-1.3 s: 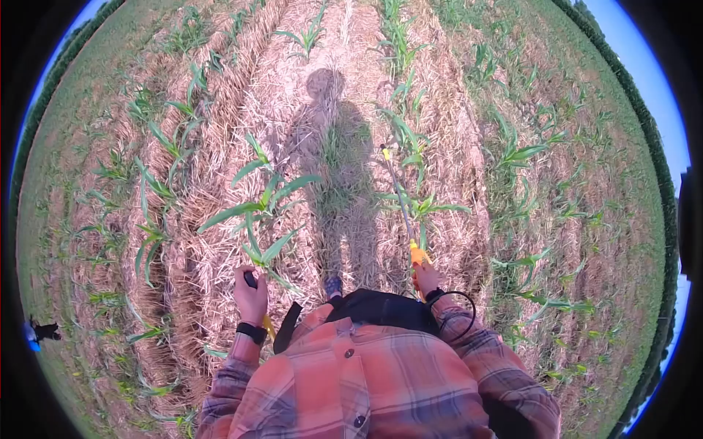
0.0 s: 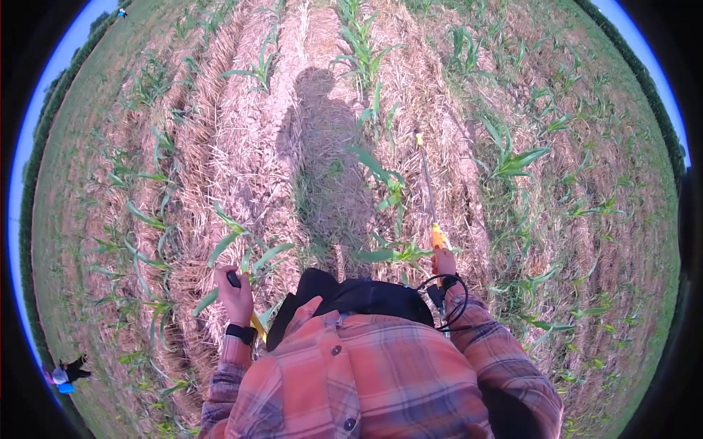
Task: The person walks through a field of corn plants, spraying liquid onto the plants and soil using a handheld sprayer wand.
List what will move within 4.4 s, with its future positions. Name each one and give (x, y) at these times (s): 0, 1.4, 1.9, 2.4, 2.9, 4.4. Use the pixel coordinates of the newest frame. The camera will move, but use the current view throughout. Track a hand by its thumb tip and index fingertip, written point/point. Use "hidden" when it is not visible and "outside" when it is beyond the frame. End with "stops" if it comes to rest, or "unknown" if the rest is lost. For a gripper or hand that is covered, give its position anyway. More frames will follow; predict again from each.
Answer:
sprayer wand with orange handle: (432, 204) (289, 145) (372, 87) (427, 70) (372, 47) (376, 14)
yellow pump lever with black grip: (249, 311) (206, 172) (240, 113) (246, 91) (240, 66) (264, 12)
left hand: (242, 275)/(235, 272) (205, 149)/(200, 147) (242, 92)/(237, 89) (249, 75)/(244, 71) (243, 54)/(239, 53) (266, 7)/(263, 6)
right hand: (436, 246)/(433, 252) (322, 160)/(330, 164) (385, 115)/(387, 121) (425, 92)/(422, 99) (376, 67)/(376, 73) (378, 25)/(378, 29)

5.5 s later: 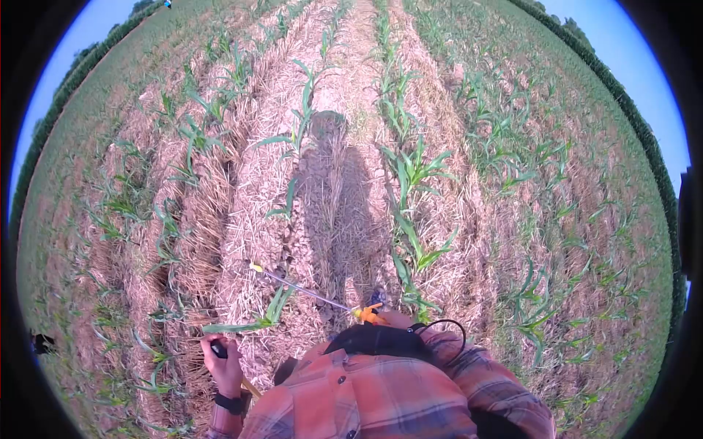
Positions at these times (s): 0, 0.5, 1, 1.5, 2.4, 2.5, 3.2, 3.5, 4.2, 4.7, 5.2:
sprayer wand with orange handle: (324, 300) (413, 223) (476, 209) (376, 175) (368, 143) (393, 138) (452, 120) (400, 113) (336, 85) (371, 75) (425, 72)
yellow pump lever with black grip: (239, 378) (302, 288) (287, 255) (290, 198) (288, 154) (298, 138) (324, 93) (330, 89) (307, 72) (310, 65) (334, 40)
left hand: (232, 342)/(221, 337) (304, 256)/(298, 250) (284, 220)/(277, 213) (294, 171)/(291, 168) (291, 136)/(288, 133) (302, 122)/(299, 119) (325, 83)/(322, 79) (333, 80)/(330, 77) (309, 66)/(306, 64) (309, 59)/(306, 57) (336, 37)/(332, 35)
right hand: (375, 325)/(379, 322) (427, 265)/(429, 270) (468, 246)/(464, 253) (403, 206)/(406, 213) (390, 166)/(394, 172) (405, 163)/(409, 170) (446, 140)/(444, 145) (412, 134)/(415, 138) (371, 84)/(370, 89) (386, 87)/(389, 91) (422, 83)/(422, 87)

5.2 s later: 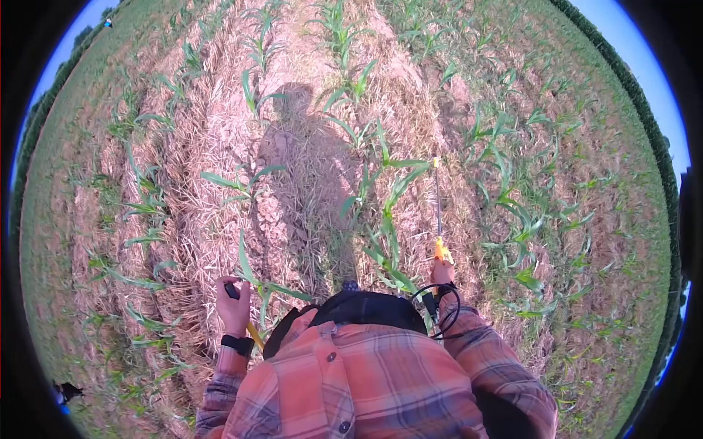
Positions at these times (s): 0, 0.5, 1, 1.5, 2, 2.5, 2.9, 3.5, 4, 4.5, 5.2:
sprayer wand with orange handle: (439, 217) (409, 186) (288, 180) (310, 136) (385, 101) (428, 90) (362, 70) (270, 72) (317, 40) (373, 26) (314, 20)
yellow pump lever with black grip: (248, 322) (244, 271) (218, 234) (227, 158) (247, 112) (257, 85) (242, 79) (232, 67) (250, 35) (259, 24) (247, 18)
left hand: (245, 284)/(235, 281) (241, 237)/(234, 233) (214, 205)/(209, 202) (220, 135)/(216, 130) (246, 93)/(241, 90) (258, 69)/(253, 66) (243, 67)/(238, 65) (232, 59)/(228, 58) (249, 29)/(246, 27) (259, 19)/(256, 18) (247, 15)/(244, 14)
right hand: (436, 257)/(434, 265) (412, 223)/(412, 233) (330, 196)/(339, 198) (348, 153)/(353, 156) (395, 127)/(395, 133) (422, 113)/(421, 119) (368, 93)/(370, 99) (307, 68)/(310, 72) (338, 50)/(342, 55) (374, 39)/(374, 42) (325, 24)/(329, 28)

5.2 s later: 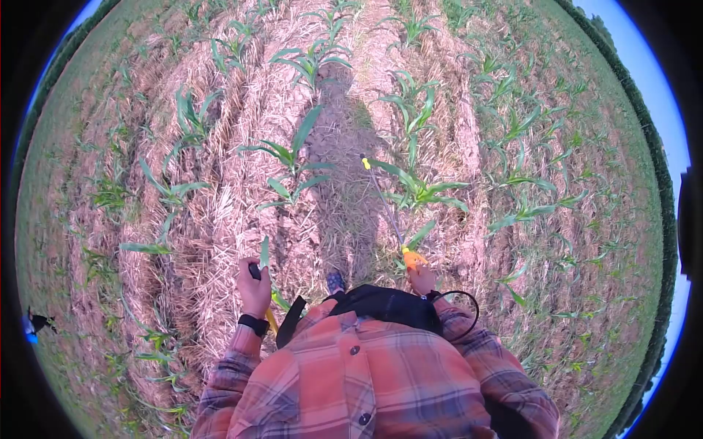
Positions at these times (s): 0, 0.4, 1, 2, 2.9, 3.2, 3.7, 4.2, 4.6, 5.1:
sprayer wand with orange handle: (394, 225) (331, 219) (438, 157) (401, 89) (403, 64) (450, 71) (455, 58) (376, 31) (361, 22) (412, 20)
yellow pump lever with black grip: (267, 307) (262, 284) (312, 185) (302, 91) (332, 40) (342, 33) (347, 17) (330, 8) outside outside
left hand: (264, 269)/(257, 264) (255, 249)/(248, 243) (310, 151)/(305, 146) (303, 74)/(299, 70) (330, 30)/(326, 26) (341, 23)/(337, 21) (348, 10)/(345, 8) (331, 3)/(328, 1) outside outside
right hand: (410, 268)/(412, 272) (378, 249)/(382, 247) (445, 194)/(444, 200) (415, 114)/(417, 123) (420, 85)/(421, 91) (452, 88)/(451, 93) (452, 72)/(450, 75) (397, 42)/(401, 47) (388, 30)/(389, 34) (420, 32)/(421, 35)

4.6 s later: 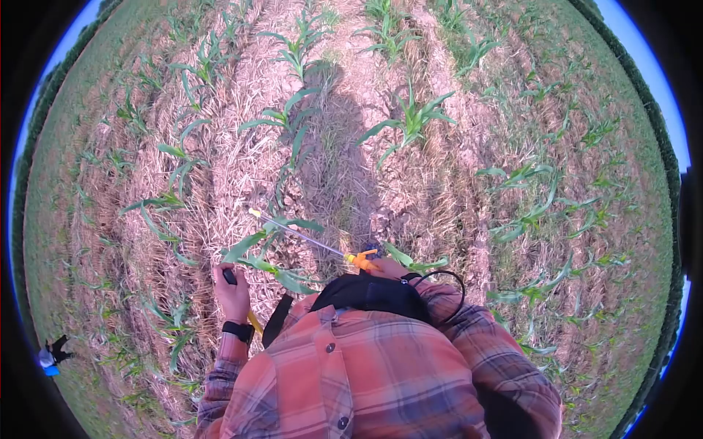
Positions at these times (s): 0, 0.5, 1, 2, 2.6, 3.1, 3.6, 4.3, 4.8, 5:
sprayer wand with orange handle: (319, 244) (414, 174) (475, 171) (309, 127) (425, 86) (437, 69) (335, 37) (363, 25) (431, 26) (436, 26)
yellow pump lever with black grip: (246, 308) (278, 242) (274, 200) (230, 139) (292, 83) (290, 56) (275, 45) (298, 21) outside outside
left hand: (239, 273)/(232, 269) (273, 201)/(268, 195) (275, 165)/(269, 159) (229, 116)/(223, 113) (295, 68)/(291, 64) (293, 45)/(289, 42) (278, 35)/(274, 33) (299, 15)/(296, 13) outside outside
right hand: (368, 271)/(370, 267) (427, 219)/(428, 223) (466, 204)/(461, 212) (355, 145)/(359, 147) (430, 113)/(430, 119) (435, 90)/(434, 97) (363, 48)/(367, 54) (380, 37)/(382, 43) (430, 38)/(429, 42) (432, 37)/(431, 40)

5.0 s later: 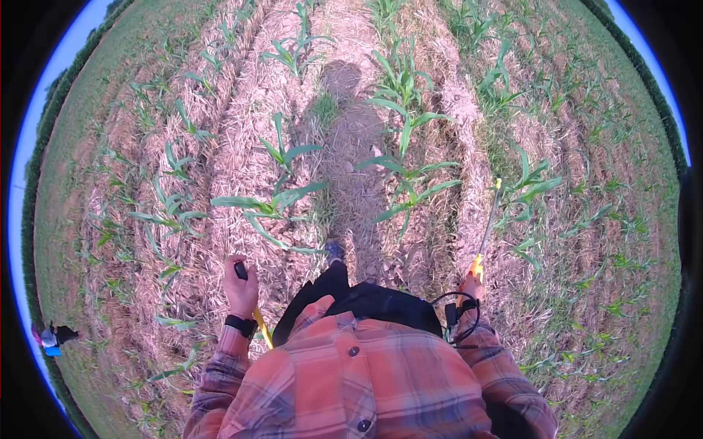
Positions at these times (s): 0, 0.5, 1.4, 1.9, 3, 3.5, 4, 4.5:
sprayer wand with orange handle: (484, 236) (363, 171) (371, 116) (474, 108) (288, 59) (338, 30) (418, 29) (423, 14)
yellow pump lever with black grip: (254, 306) (247, 240) (258, 160) (246, 93) (227, 62) (269, 42) (297, 18) (298, 7)
left hand: (252, 267)/(244, 262) (248, 211)/(243, 207) (260, 136)/(256, 132) (247, 76)/(241, 70) (230, 54)/(226, 51) (269, 32)/(267, 30) (300, 11)/(298, 9) (301, 2)/(299, 0)
right hand: (470, 270)/(466, 277) (388, 213)/(390, 221) (394, 150)/(397, 158) (465, 132)/(461, 140) (326, 61)/(331, 65) (357, 45)/(360, 50) (417, 45)/(416, 49) (417, 27)/(415, 30)

